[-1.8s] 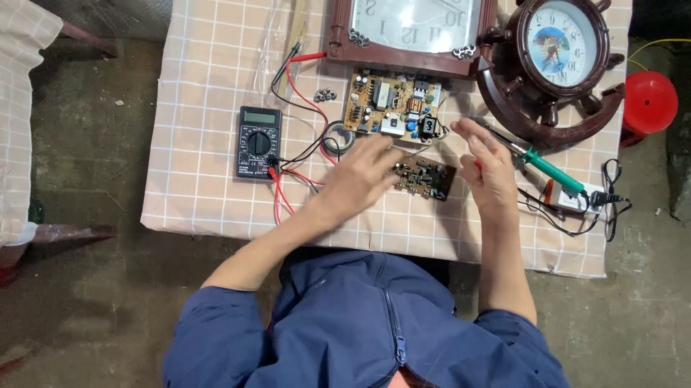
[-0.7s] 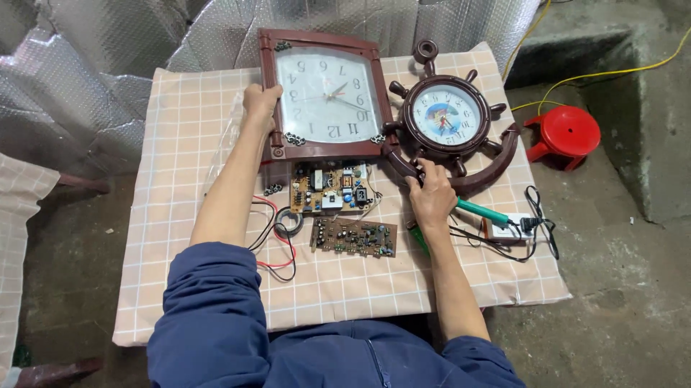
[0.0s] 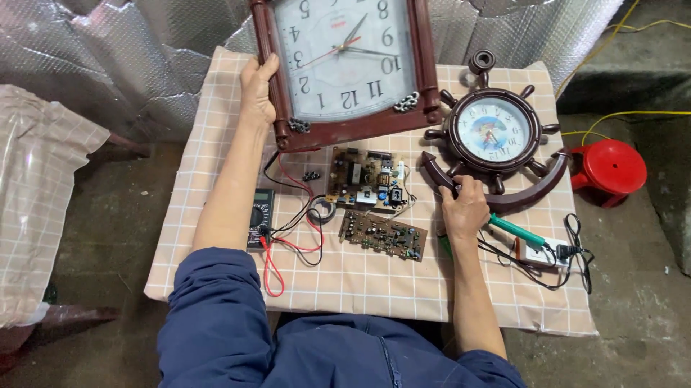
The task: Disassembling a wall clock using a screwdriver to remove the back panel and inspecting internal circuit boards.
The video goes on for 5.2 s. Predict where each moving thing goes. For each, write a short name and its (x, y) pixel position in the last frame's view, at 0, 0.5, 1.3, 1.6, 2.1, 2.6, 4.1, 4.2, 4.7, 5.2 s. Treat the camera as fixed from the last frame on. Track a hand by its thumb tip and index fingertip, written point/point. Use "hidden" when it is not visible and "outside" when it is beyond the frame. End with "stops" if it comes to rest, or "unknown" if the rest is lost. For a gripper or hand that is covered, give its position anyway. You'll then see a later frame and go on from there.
rectangular wall clock with red-brown frame and black back: (345, 52) (406, 81) (365, 120) (360, 133) (356, 160) (354, 167) (348, 179) (349, 181) (358, 181) (337, 165)
screwdriver with red and clear handle: (458, 190) (389, 191) (447, 200) (479, 206) (536, 247) (540, 242) (381, 246) (384, 246) (425, 235) (475, 220)
left hand: (277, 56)/(271, 50) (348, 68)/(371, 64) (303, 151)/(302, 132) (292, 155)/(293, 145) (282, 179)/(301, 174) (284, 188)/(300, 180) (291, 200)/(301, 192) (289, 199)/(299, 191) (296, 210)/(311, 202) (277, 198)/(287, 192)
right hand: (445, 187)/(458, 180) (394, 178)/(398, 173) (431, 187)/(447, 189) (470, 182)/(449, 187) (573, 245)/(537, 240) (537, 244)/(551, 243) (381, 264)/(379, 249) (385, 266)/(383, 252) (436, 239)/(436, 231) (475, 224)/(473, 211)

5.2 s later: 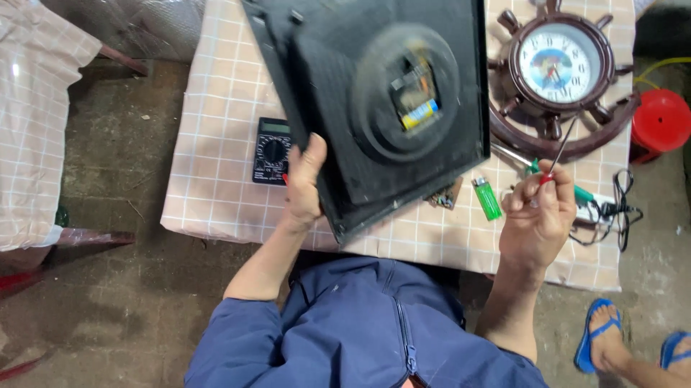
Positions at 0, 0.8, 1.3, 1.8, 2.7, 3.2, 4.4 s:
rectangular wall clock with red-brown frame and black back: (387, 99) (330, 72) (108, 98) (29, 147) (25, 153) (60, 162) outside
screwdriver with red and clear handle: (546, 178) (521, 178) (444, 116) (429, 87) (387, 40) (435, 199) (310, 92)
square yellow circuit board: hidden (431, 132) (390, 114) (395, 118) (343, 43) (342, 34) (342, 34)
long brown circuit board with wires: (445, 196) (445, 196) (445, 196) (445, 196) (445, 196) (390, 179) (237, 100)
left hand: (315, 137)/(322, 129) (275, 102)/(276, 87) (83, 225)/(50, 206) (5, 263)/outside (14, 268)/outside outside outside
right hand: (546, 182)/(545, 166) (520, 179)/(513, 179) (428, 106)/(436, 106) (410, 102)/(416, 93) (370, 36)/(389, 54) (422, 204)/(430, 165) (296, 102)/(273, 56)

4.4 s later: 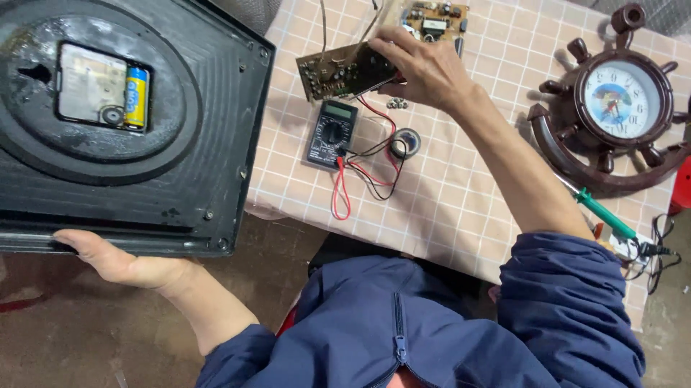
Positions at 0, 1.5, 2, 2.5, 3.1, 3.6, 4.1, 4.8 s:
rectangular wall clock with red-brown frame and black back: (108, 108) (491, 107) (467, 103) (494, 128) (537, 142) (528, 134) (521, 133) (492, 131)
screwdriver with red and clear handle: (397, 80) hidden hidden hidden (552, 175) (522, 148) (516, 141) (505, 134)
long brown circuit board with wires: (348, 71) (329, 72) stops
left hand: (65, 240)/(53, 202) (434, 135)/(442, 125) (415, 141)/(422, 122) (435, 130)/(403, 77) (456, 124)/(472, 72) (467, 114)/(479, 68) (457, 108)/(468, 67) (412, 100)/(434, 63)

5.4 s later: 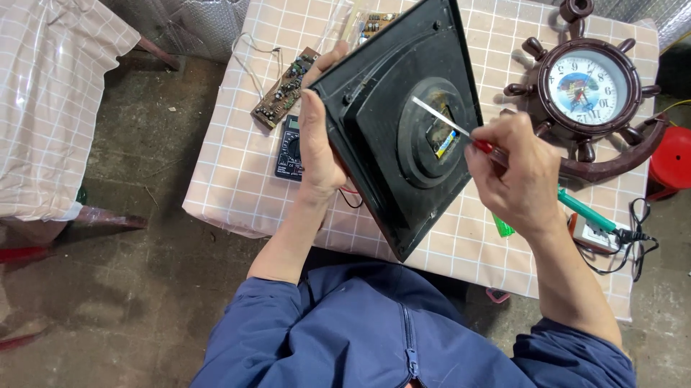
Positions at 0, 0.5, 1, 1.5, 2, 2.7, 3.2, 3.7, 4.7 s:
rectangular wall clock with red-brown frame and black back: (402, 129) (397, 119) (392, 112) (392, 115) (404, 121) (417, 123) (418, 137) (407, 137) (459, 142)
screwdriver with red and clear handle: (480, 144) (472, 137) (409, 106) (401, 104) (418, 113) (426, 155) (446, 157) (425, 161) (429, 183)
left hand: (309, 92)/(337, 55) (293, 82)/(319, 55) (294, 81)/(328, 47) (295, 84)/(327, 52) (329, 87)/(350, 55) (346, 117)/(366, 83) (353, 129)/(372, 96) (355, 140)/(378, 104) (195, 156)/(161, 125)
right hand: (476, 142)/(484, 140) (473, 139)/(486, 132) (414, 101)/(417, 101) (405, 96)/(408, 102) (452, 94)/(430, 111) (426, 151)/(453, 177) (447, 159)/(450, 167) (442, 157)/(446, 155) (428, 187)/(436, 180)

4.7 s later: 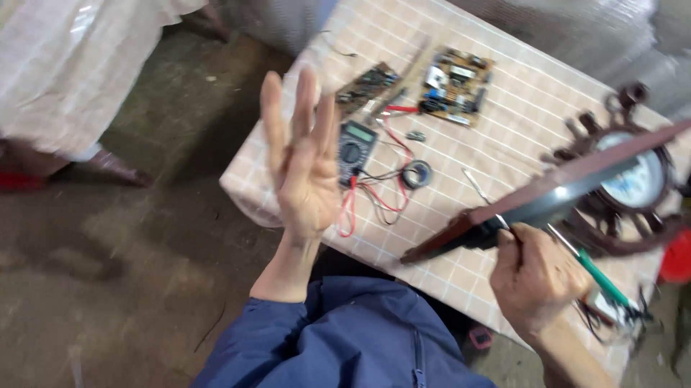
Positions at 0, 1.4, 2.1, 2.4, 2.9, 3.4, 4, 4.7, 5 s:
rectangular wall clock with red-brown frame and black back: (551, 199) (511, 175) (492, 165) (498, 167) (474, 168) (466, 169) (477, 177) (504, 179) (495, 180)
screwdriver with red and clear handle: (507, 228) (581, 341) (570, 244) (570, 214) (569, 168) (575, 138) (650, 203) (634, 225) (621, 173)
left hand: (309, 147)/(278, 108) (447, 179)/(428, 153) (425, 136)/(410, 121) (429, 138)/(412, 121) (419, 148)/(401, 131) (465, 140)/(488, 89) (475, 137)/(493, 84) (503, 150)/(524, 92) (491, 162)/(514, 97)
right hand: (510, 232)/(513, 227) (591, 345)/(573, 333) (579, 244)/(556, 246) (587, 198)/(571, 197) (570, 170)/(554, 177) (578, 140)/(568, 142) (651, 201)/(630, 203) (628, 215)/(637, 209) (616, 169)/(618, 161)

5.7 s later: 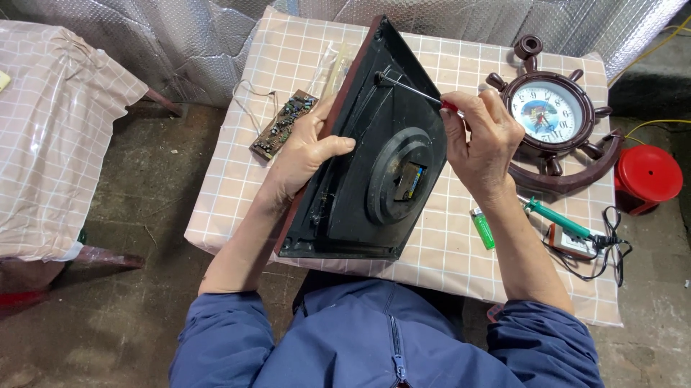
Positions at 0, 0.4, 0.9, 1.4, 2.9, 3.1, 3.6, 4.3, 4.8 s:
rectangular wall clock with red-brown frame and black back: (369, 156) (369, 157) (369, 157) (372, 154) (372, 151) (372, 149) (371, 146) (374, 146) (374, 140)
screwdriver with red and clear handle: (448, 106) (448, 104) (448, 107) (443, 95) (456, 75) (446, 82) (458, 92) (457, 86) (461, 91)
right hand: (444, 104)/(443, 95) (442, 103)/(441, 95) (444, 103)/(444, 96) (467, 91)/(451, 97) (487, 47)/(483, 76) (486, 64)/(478, 78) (460, 84)/(466, 124) (465, 73)/(478, 93) (465, 90)/(470, 120)

